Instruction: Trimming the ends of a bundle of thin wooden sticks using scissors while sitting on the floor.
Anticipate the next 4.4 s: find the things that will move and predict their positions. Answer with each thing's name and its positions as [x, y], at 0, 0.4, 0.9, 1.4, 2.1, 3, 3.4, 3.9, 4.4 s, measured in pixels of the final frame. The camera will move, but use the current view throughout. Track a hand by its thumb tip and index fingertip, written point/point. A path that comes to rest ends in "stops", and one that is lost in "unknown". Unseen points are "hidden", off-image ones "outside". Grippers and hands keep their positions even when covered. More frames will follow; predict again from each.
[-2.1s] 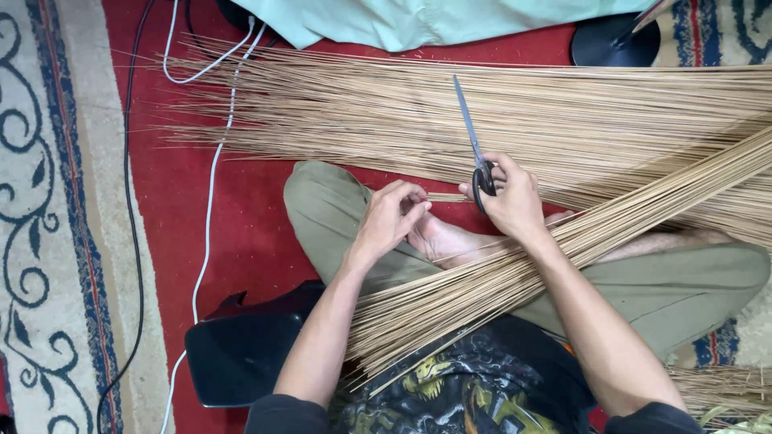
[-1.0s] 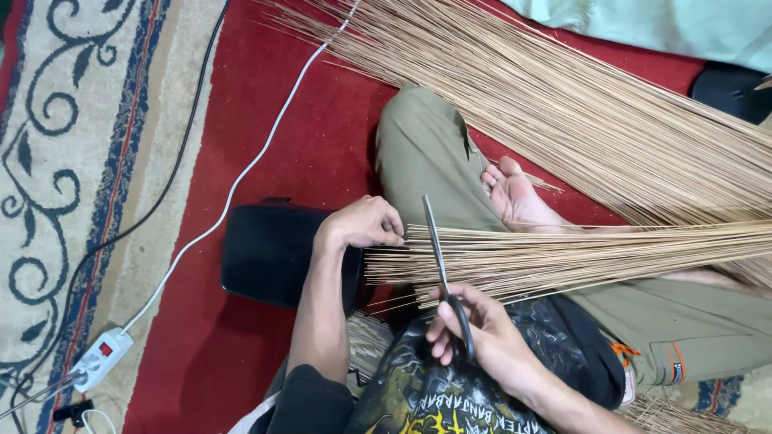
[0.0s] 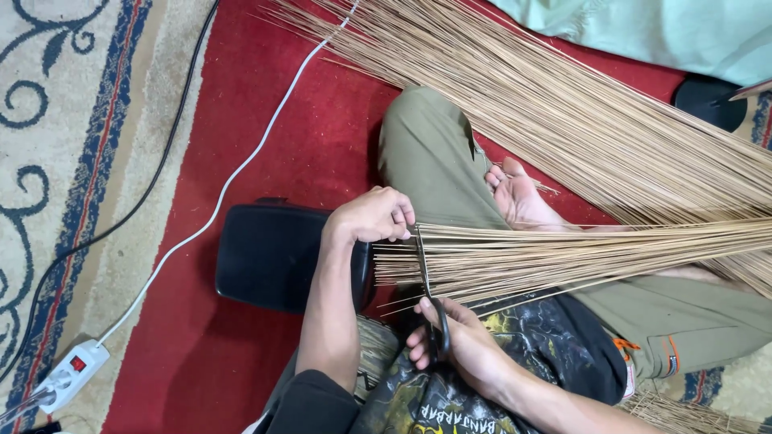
black-handled scissors: [427, 289] [426, 286] [426, 284] [427, 281] [430, 280] [433, 272] [438, 270] stops
left hand: [402, 235]/[408, 226] [404, 237]/[410, 227] [406, 239]/[411, 229] [406, 238]/[412, 228] [408, 240]/[414, 226] [413, 238]/[417, 224] [414, 239]/[418, 222] [412, 238]/[419, 223] [417, 241]/[423, 223]
right hand: [426, 301]/[416, 314] [424, 297]/[415, 313] [425, 294]/[414, 308] [425, 289]/[416, 301] [429, 287]/[422, 301] [435, 278]/[427, 296] [442, 275]/[432, 293] [446, 269]/[438, 290] [446, 268]/[439, 292]

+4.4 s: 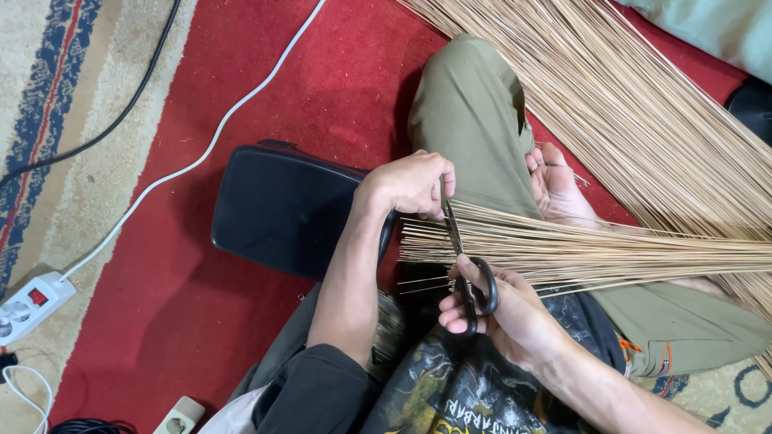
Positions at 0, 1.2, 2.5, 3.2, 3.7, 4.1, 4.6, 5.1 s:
black-handled scissors: [458, 251] [458, 258] [455, 252] [456, 262] [458, 264] stops
short thin stick offcut: hidden hidden [442, 223] [432, 213] [425, 170] hidden hidden hidden
left hand: [434, 218]/[444, 200] [437, 224]/[444, 204] [431, 223]/[452, 201] [423, 212]/[435, 187] [418, 176]/[431, 177] [430, 202]/[430, 199] [476, 185]/[458, 198] [467, 210]/[458, 209]
right hand: [468, 256]/[452, 278] [461, 268]/[448, 283] [456, 255]/[442, 274] [452, 272]/[444, 289] [453, 275]/[448, 293] [455, 276]/[444, 285] [459, 281]/[446, 288] [459, 283]/[447, 288]

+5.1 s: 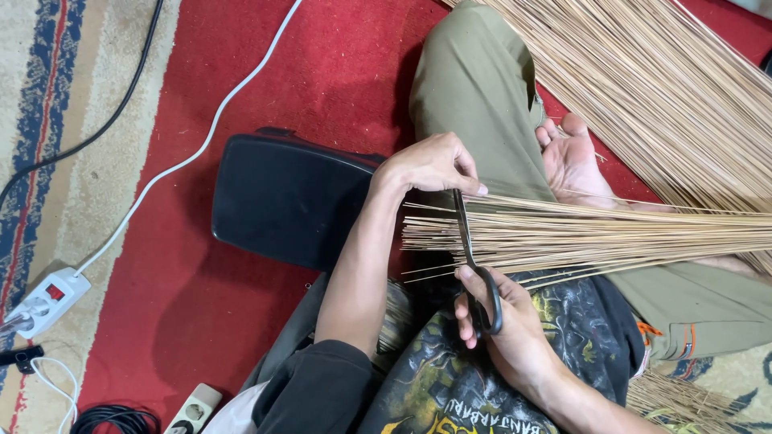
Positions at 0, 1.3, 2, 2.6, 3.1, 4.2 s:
black-handled scissors: [468, 258] [462, 255] [460, 253] [465, 255] [459, 250] [539, 173]
left hand: [478, 194]/[469, 193] [471, 197]/[470, 193] [477, 194]/[471, 187] [468, 184]/[461, 168] [461, 175]/[451, 144] [564, 179]/[514, 141]
right hand: [468, 274]/[456, 278] [460, 264]/[444, 273] [456, 265]/[446, 270] [460, 268]/[448, 268] [451, 268]/[443, 265] [512, 192]/[527, 178]

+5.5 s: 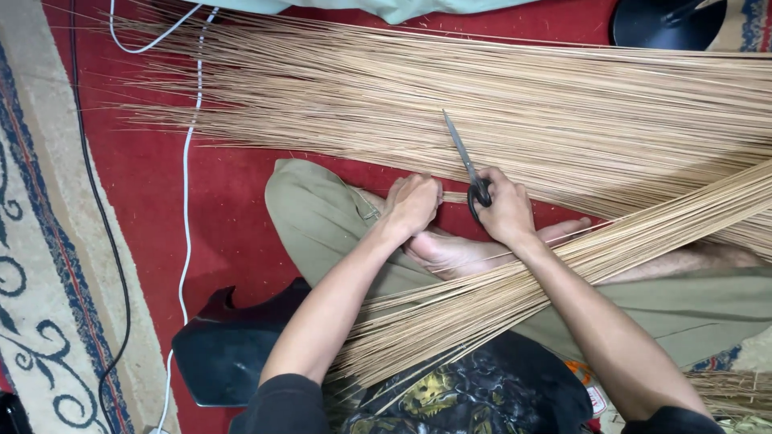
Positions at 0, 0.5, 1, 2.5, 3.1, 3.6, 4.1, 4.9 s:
black-handled scissors: [470, 171] [473, 167] [458, 176] [347, 382] [339, 373] [329, 363] [328, 355] [329, 346]
small bunch of short stick cuttings: [454, 197] [452, 192] [421, 202] stops
left hand: [436, 201]/[435, 206] [435, 201]/[435, 196] [393, 216]/[395, 208] [302, 299]/[305, 297] [302, 294]/[310, 290] stops
right hand: [477, 204]/[477, 179] [477, 201]/[478, 175] [459, 211]/[463, 181] [347, 407]/[352, 402] [337, 390]/[343, 393] [324, 382]/[334, 383] [319, 375]/[334, 371] [321, 365]/[335, 356]

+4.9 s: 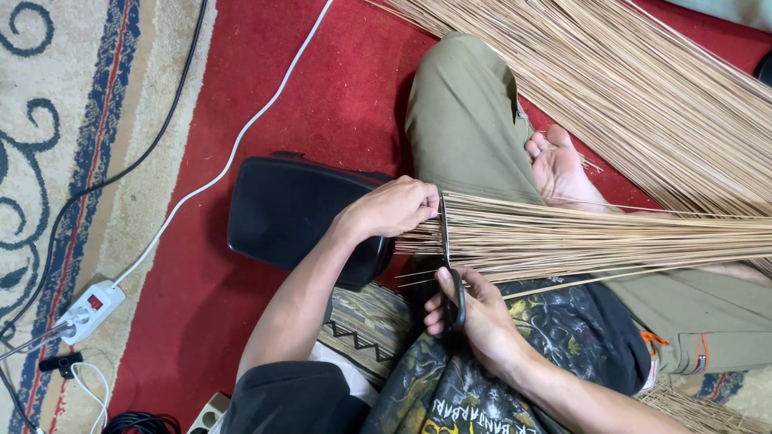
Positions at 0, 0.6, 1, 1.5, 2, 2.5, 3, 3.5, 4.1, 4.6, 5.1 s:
black-handled scissors: [446, 260] [448, 261] [446, 259] [446, 259] [446, 259] [446, 252] [447, 251] [449, 256] [490, 237] [573, 194] [602, 189]
short thin stick offcut: hidden hidden hidden hidden hidden hidden hidden hidden hidden [531, 207] [564, 193]
left hand: [428, 209]/[430, 210] [438, 202]/[429, 199] [459, 249]/[436, 257] [433, 211]/[433, 205] [432, 210]/[435, 209] [432, 213]/[436, 212] [434, 213]/[438, 214] [432, 208]/[434, 209] [447, 195]/[452, 190] [529, 209]/[547, 187] [555, 189]/[558, 190]
right hand: [444, 273]/[435, 276] [439, 277]/[435, 277] [438, 279]/[435, 277] [437, 281]/[434, 276] [435, 278]/[433, 275] [436, 266]/[436, 270] [431, 263]/[433, 268] [432, 271]/[438, 273] [472, 264]/[474, 243] [540, 214]/[560, 199] [576, 207]/[592, 192]

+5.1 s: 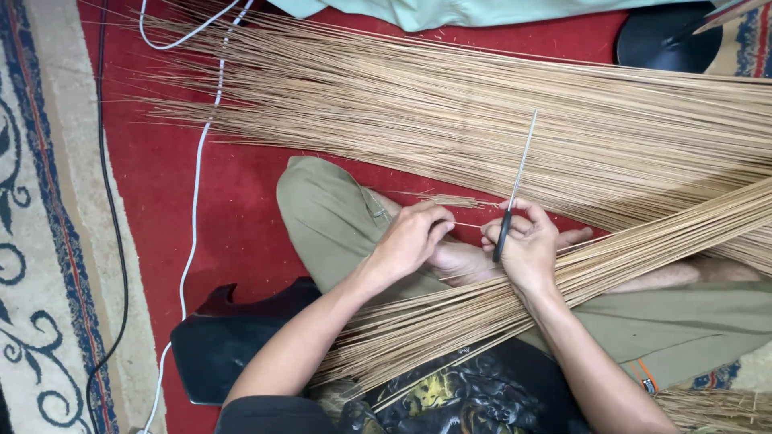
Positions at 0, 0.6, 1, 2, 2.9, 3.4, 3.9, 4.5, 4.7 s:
black-handled scissors: [510, 203] [483, 184] [480, 185] [480, 183] [462, 176] [464, 178] [470, 176] [484, 174] [471, 186]
left hand: [448, 227]/[455, 225] [451, 206]/[449, 208] [449, 190]/[449, 194] [437, 202]/[434, 196] [439, 193]/[444, 194] [439, 193]/[444, 196] [438, 194]/[446, 193] [405, 229]/[409, 220] [364, 265]/[367, 256]
right hand: [486, 233]/[503, 208] [477, 213]/[484, 195] [475, 214]/[481, 196] [474, 211]/[482, 193] [466, 207]/[469, 183] [467, 208]/[469, 185] [469, 205]/[472, 183] [462, 196]/[482, 174] [450, 212]/[468, 187]

